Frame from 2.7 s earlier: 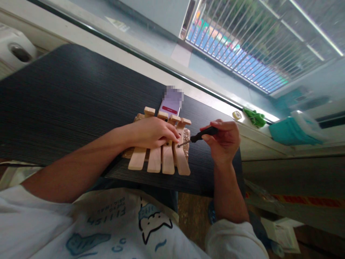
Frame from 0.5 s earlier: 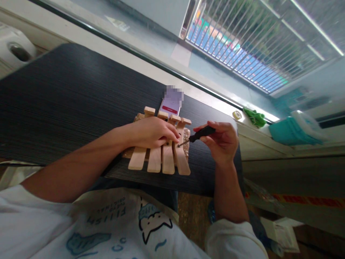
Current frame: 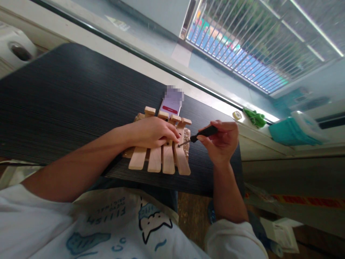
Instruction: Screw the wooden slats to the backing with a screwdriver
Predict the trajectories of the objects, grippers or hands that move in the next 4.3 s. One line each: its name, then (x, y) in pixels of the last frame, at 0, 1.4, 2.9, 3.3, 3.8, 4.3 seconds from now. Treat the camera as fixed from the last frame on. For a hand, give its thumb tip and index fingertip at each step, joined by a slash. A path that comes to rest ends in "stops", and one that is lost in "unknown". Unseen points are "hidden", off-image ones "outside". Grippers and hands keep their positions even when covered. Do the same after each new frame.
right hand: (196, 139)/(211, 126) (207, 140)/(207, 124) (193, 143)/(209, 130) (191, 142)/(211, 130) (202, 141)/(207, 129) (201, 140)/(206, 127)

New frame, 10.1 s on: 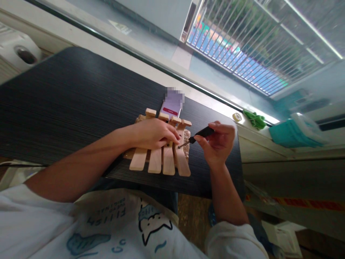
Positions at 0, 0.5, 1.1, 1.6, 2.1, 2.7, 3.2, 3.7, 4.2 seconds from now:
right hand: (193, 137)/(208, 127) (201, 140)/(206, 127) (202, 139)/(205, 126) (199, 142)/(207, 130) (198, 135)/(212, 128) (207, 141)/(208, 131) (204, 144)/(211, 127) (201, 140)/(212, 129) (201, 136)/(213, 130)

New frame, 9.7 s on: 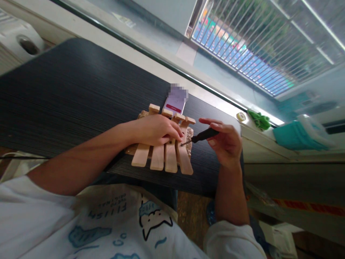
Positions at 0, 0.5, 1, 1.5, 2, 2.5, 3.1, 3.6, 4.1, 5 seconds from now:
right hand: (206, 141)/(211, 127) (207, 138)/(212, 128) (203, 139)/(214, 128) (203, 134)/(216, 128) (201, 136)/(216, 128) (207, 141)/(216, 131) (205, 140)/(214, 127) (201, 137)/(210, 124) (199, 136)/(213, 124) (201, 140)/(214, 127)

